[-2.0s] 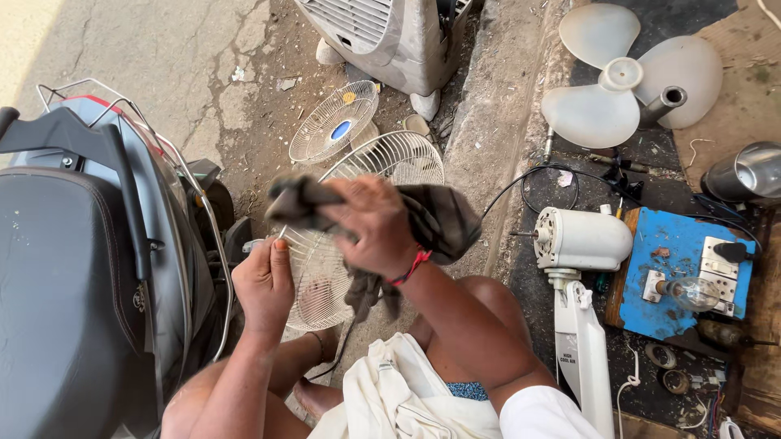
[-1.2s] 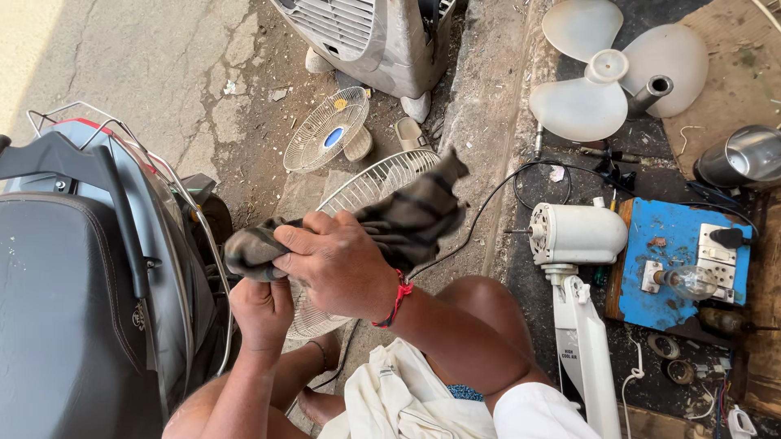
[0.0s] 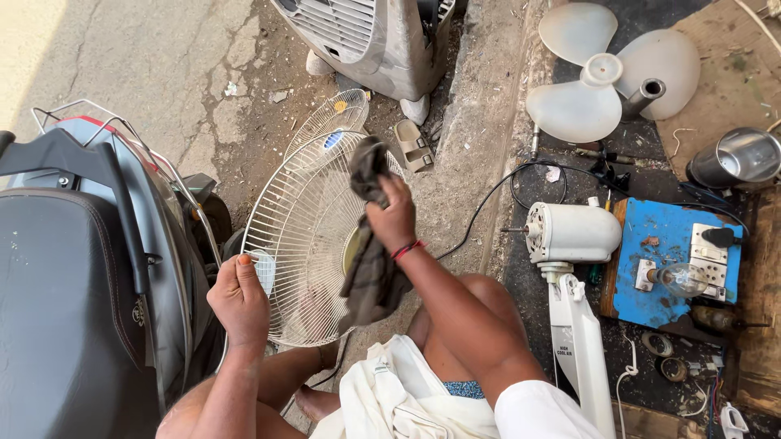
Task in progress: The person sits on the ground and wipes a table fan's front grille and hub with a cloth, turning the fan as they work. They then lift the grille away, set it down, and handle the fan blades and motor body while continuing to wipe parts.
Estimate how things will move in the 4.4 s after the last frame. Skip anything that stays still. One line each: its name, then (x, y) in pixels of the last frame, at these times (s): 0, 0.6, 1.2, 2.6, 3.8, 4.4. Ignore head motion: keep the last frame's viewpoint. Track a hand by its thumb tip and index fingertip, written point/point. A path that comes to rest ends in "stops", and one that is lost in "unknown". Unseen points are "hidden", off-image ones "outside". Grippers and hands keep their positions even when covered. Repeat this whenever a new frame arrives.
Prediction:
large white wire fan grille with yellow hub: (327, 244) (341, 262) (315, 253) (335, 249) (315, 252) (304, 264)
dark striped cloth: (372, 238) (384, 184) (373, 203) (382, 215) (386, 215) (373, 239)
left hand: (243, 255)/(255, 258) (272, 293)/(272, 255) (240, 197)/(247, 222) (265, 266)/(262, 254) (241, 262)/(228, 243) (214, 214)/(229, 223)
right hand: (371, 202)/(374, 176) (388, 194)/(385, 166) (375, 202)/(373, 173) (393, 175)/(383, 152) (377, 206)/(381, 185) (351, 241)/(353, 223)

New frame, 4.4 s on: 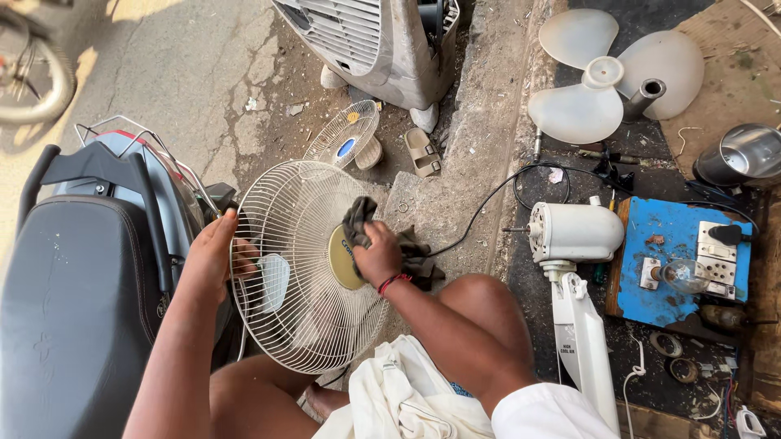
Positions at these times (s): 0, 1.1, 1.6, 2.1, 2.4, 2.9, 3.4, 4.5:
large white wire fan grille with yellow hub: (314, 265) (314, 235) (339, 239) (344, 241) (332, 236) (318, 234) (311, 235) (309, 232)
dark striped cloth: (381, 241) (402, 196) (388, 190) (416, 202) (417, 206) (383, 257) (386, 248) (392, 280)
left hand: (230, 216)/(244, 226) (219, 224)/(229, 246) (256, 258)/(267, 279) (256, 272)/(266, 287) (246, 260)/(257, 286) (231, 261)/(247, 284) (226, 261)/(245, 285) (220, 254)/(240, 276)
right hand: (360, 244)/(361, 226) (405, 191)/(402, 170) (361, 207)/(345, 173) (419, 168)/(415, 147) (395, 193)/(403, 181) (379, 224)/(383, 213) (357, 252)/(362, 236) (390, 236)/(397, 231)

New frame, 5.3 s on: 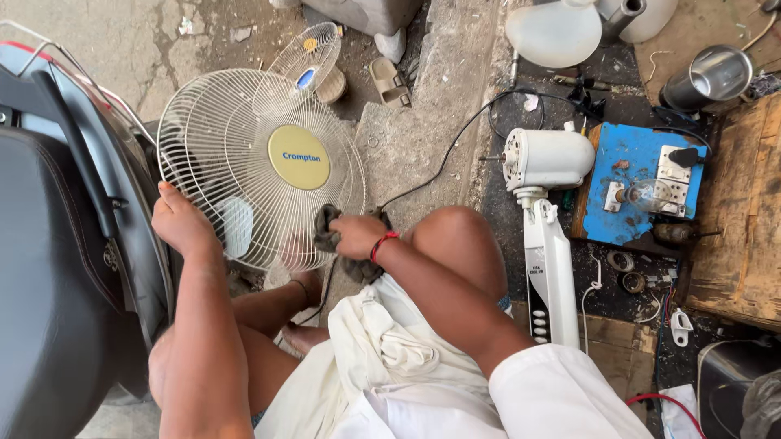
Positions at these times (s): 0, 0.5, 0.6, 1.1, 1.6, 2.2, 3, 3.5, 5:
large white wire fan grille with yellow hub: (271, 166) (270, 171) (268, 169) (268, 150) (356, 18) (407, 112) (397, 117) stops
dark striped cloth: (348, 244) (366, 221) (364, 220) (380, 198) (347, 217) (306, 235) (311, 233) (317, 223) (320, 201)
left hand: (161, 181)/(189, 205) (163, 188)/(194, 204) (169, 186)/(194, 202) (197, 145)/(197, 145) (339, 94)/(327, 83) (416, 177)/(422, 168) (422, 214)/(418, 198) (423, 189)/(412, 179) (266, 209)/(276, 209)
right hand: (340, 244)/(333, 232) (362, 201)/(366, 192) (361, 202)/(362, 192) (379, 180)/(386, 167) (328, 229)/(324, 214) (324, 250)/(316, 236) (333, 253)/(321, 233) (333, 246)/(330, 228) (359, 173)/(351, 165)

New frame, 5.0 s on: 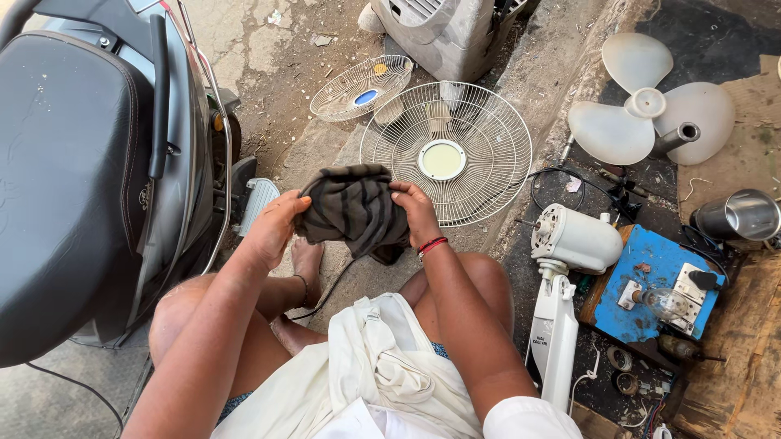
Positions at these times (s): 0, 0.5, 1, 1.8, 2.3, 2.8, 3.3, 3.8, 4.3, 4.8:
large white wire fan grille with yellow hub: (444, 156) (444, 156) (444, 156) (444, 156) (444, 156) (434, 150) (347, 133) (355, 165) (367, 157) (373, 154)
dark striped cloth: (354, 210) (336, 213) (338, 234) (335, 223) (404, 224) (396, 227) (399, 213) (376, 211) (385, 222) (379, 216)
left hand: (305, 200)/(314, 203) (309, 190)/(320, 189) (313, 243)/(306, 234) (312, 201)/(326, 207) (367, 171)/(354, 176) (372, 170)/(373, 169) (276, 143)/(268, 139) (291, 160)/(279, 138) (296, 168)/(286, 143) (306, 175)/(296, 149)
right hand: (396, 196)/(391, 186) (367, 221)/(365, 204) (370, 211)/(366, 202) (330, 247)/(352, 187) (422, 215)/(430, 185) (412, 221)/(411, 193) (402, 189)/(406, 173) (368, 187)/(382, 169) (365, 209)/(364, 188) (366, 201)/(367, 179)

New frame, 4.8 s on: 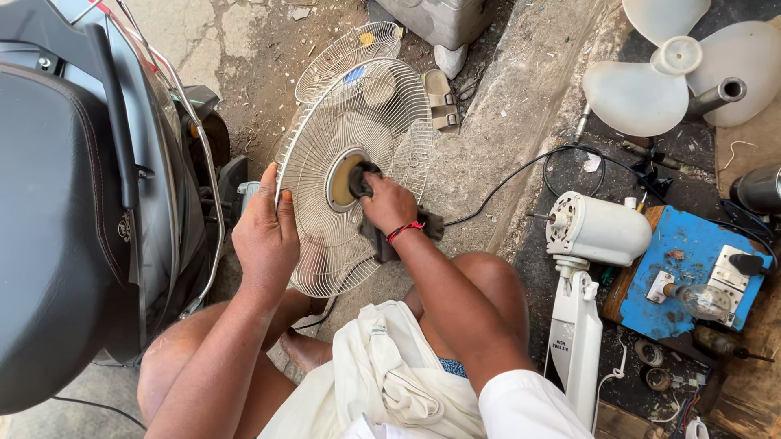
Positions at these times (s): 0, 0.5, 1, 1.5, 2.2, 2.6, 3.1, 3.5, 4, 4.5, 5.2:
large white wire fan grille with yellow hub: (350, 178) (353, 180) (354, 187) (347, 189) (367, 181) (366, 185) (343, 131) (404, 128) (442, 140) stops
dark striped cloth: (378, 213) (359, 222) (379, 221) (368, 206) (373, 254) (400, 221) (398, 228) (432, 239) (395, 267) (396, 266) (368, 256)
left hand: (286, 193)/(271, 165) (283, 194)/(270, 167) (291, 202)/(275, 173) (291, 195)/(273, 165) (293, 193)/(280, 165) (288, 197)/(279, 172) (262, 145)/(256, 132) (332, 145)/(333, 144) (390, 183)/(388, 184) (397, 197)/(393, 208) (369, 180)/(369, 190)
right hand: (362, 199)/(362, 174) (341, 195)/(340, 178) (363, 210)/(363, 188) (365, 167)/(362, 152) (342, 243)/(355, 229) (414, 177)/(426, 170) (382, 231)/(374, 217) (370, 278)/(362, 269) (333, 310)/(324, 301) (335, 307)/(327, 296) (372, 253)/(358, 239)

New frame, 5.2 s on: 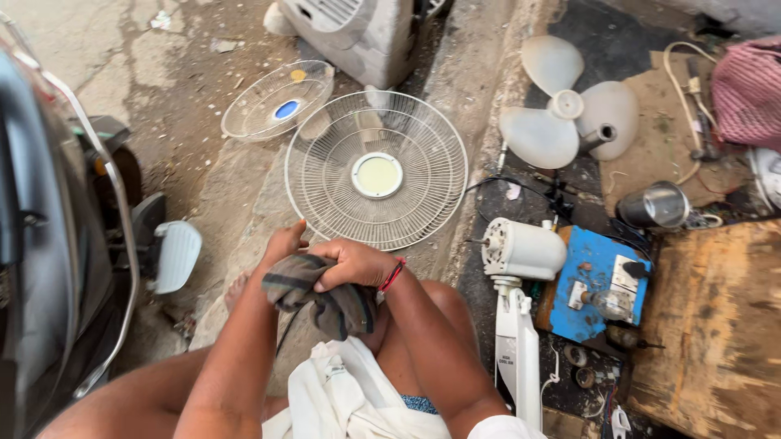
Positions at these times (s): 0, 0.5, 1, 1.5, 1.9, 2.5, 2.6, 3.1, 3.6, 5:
large white wire fan grille with yellow hub: (377, 172) (370, 171) (258, 141) (168, 149) (178, 154) (207, 156) (211, 158) (216, 183) (227, 173) (302, 162)
dark striped cloth: (320, 293) (318, 293) (322, 276) (376, 205) (388, 186) (391, 232) (396, 230) (396, 230) (396, 230) hidden
white three-blade fan propeller: (566, 105) (566, 105) (566, 105) (566, 105) (566, 105) (566, 105) (566, 105) (566, 105) (568, 99) (323, 151)
left hand: (309, 213)/(308, 224) (328, 220)/(336, 230) (200, 217)/(202, 214) (77, 264)/(86, 257) (111, 252)/(118, 249) (119, 258)/(126, 258) (117, 264)/(124, 262) (263, 306)/(268, 307) (150, 262)/(157, 255) (218, 238)/(231, 231)
right hand: (321, 288)/(305, 276) (312, 295)/(294, 285) (311, 272)/(291, 257) (387, 192)/(385, 162) (400, 153)/(405, 133) (403, 211)/(415, 205) (424, 184)/(436, 179) (608, 166)/(586, 156) (555, 143)/(555, 146) (416, 229)/(401, 212)

